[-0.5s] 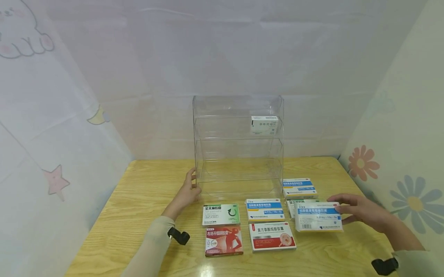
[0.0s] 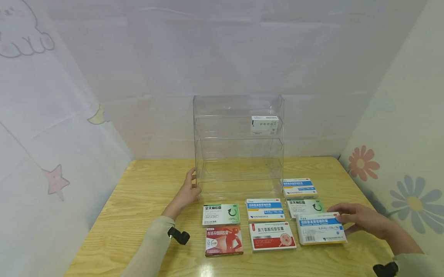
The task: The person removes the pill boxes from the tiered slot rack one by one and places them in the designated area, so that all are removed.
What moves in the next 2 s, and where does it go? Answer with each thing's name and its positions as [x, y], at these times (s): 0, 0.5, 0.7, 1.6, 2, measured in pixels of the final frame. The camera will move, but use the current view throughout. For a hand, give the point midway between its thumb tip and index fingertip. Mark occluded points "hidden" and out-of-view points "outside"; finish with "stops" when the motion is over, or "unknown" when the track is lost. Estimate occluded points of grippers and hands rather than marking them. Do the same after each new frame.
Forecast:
right hand: [327, 215] [325, 220] [325, 221] [327, 192] [311, 164]

